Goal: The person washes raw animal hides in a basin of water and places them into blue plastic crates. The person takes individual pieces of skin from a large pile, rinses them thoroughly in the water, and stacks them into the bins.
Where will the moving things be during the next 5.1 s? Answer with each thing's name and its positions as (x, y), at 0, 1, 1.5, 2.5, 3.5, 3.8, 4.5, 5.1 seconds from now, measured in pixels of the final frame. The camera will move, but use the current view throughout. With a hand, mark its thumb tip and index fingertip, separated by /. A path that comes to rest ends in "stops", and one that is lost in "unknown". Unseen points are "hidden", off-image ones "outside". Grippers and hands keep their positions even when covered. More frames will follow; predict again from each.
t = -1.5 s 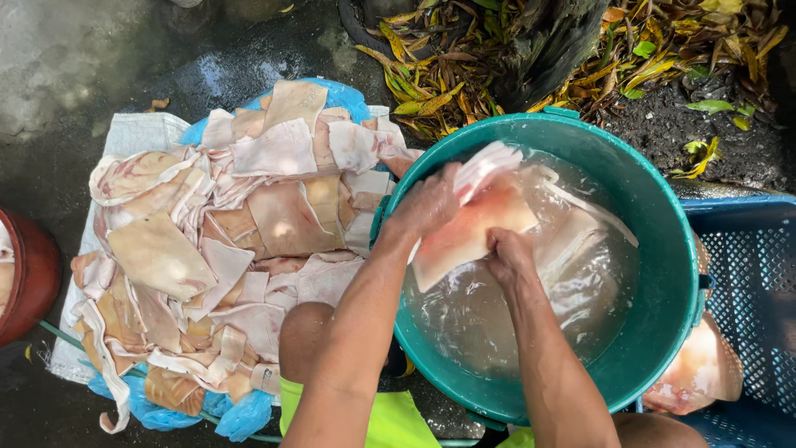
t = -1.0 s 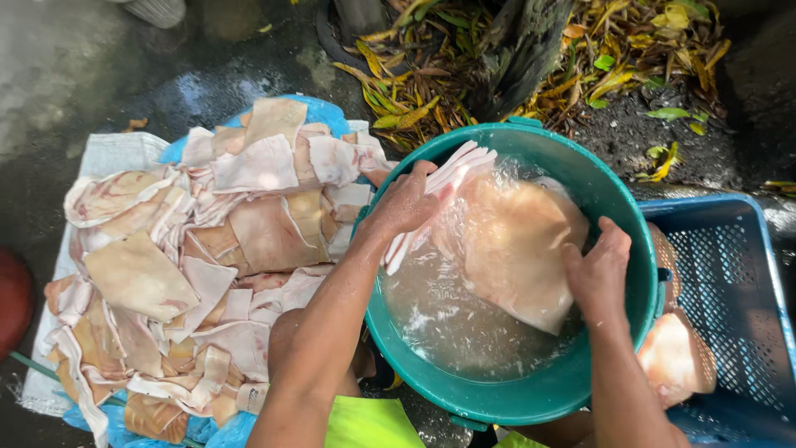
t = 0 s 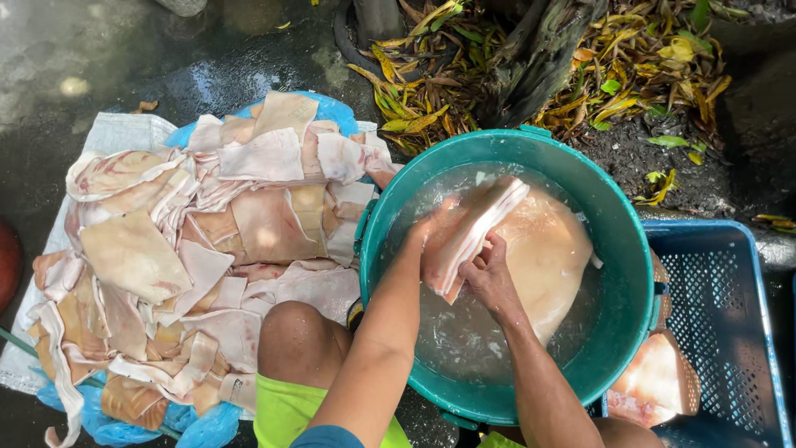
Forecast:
stack of pale pink hide pieces: (470, 236) (503, 248) (505, 255) (498, 261) (492, 273) (487, 270) (481, 271) (475, 257)
left hand: (458, 194)/(464, 198) (473, 219)/(484, 222) (465, 218)/(474, 222) (455, 226)/(465, 233) (461, 234)/(470, 237) (459, 237)/(469, 241) (457, 233)/(471, 241) (455, 202)/(453, 201)
right hand: (462, 261)/(485, 228) (487, 273)/(502, 252) (541, 283)/(541, 263) (544, 245)/(568, 211) (494, 269)/(512, 239) (484, 268)/(502, 241) (483, 256)/(487, 231) (505, 215)/(533, 197)

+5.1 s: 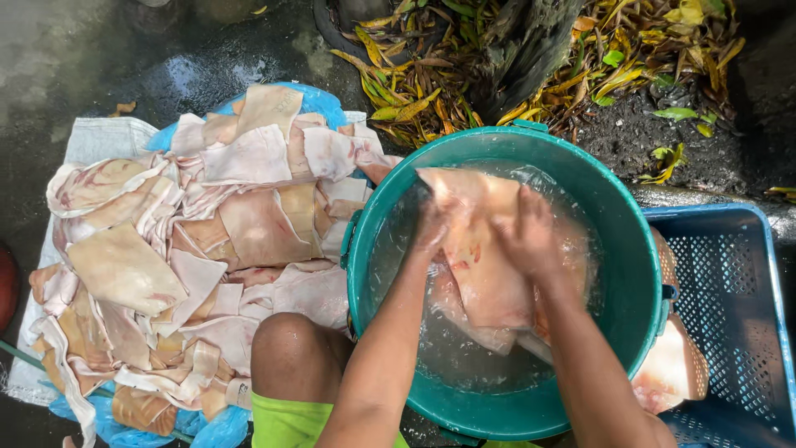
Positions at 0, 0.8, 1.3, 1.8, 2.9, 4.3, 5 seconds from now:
stack of pale pink hide pieces: (479, 255) (485, 275) (477, 268) (460, 270) (482, 283) (487, 273) (469, 266)
left hand: (455, 199)/(453, 197) (456, 219)/(448, 203) (457, 221)/(455, 209) (431, 210)/(427, 202) (463, 225)/(463, 226) (461, 227)/(458, 219) (465, 225)/(462, 208)
right hand: (508, 212)/(537, 190) (472, 246)/(485, 218) (520, 237)/(526, 208) (519, 277)/(530, 260) (447, 284)/(458, 240) (453, 276)/(459, 238) (495, 238)/(558, 212)

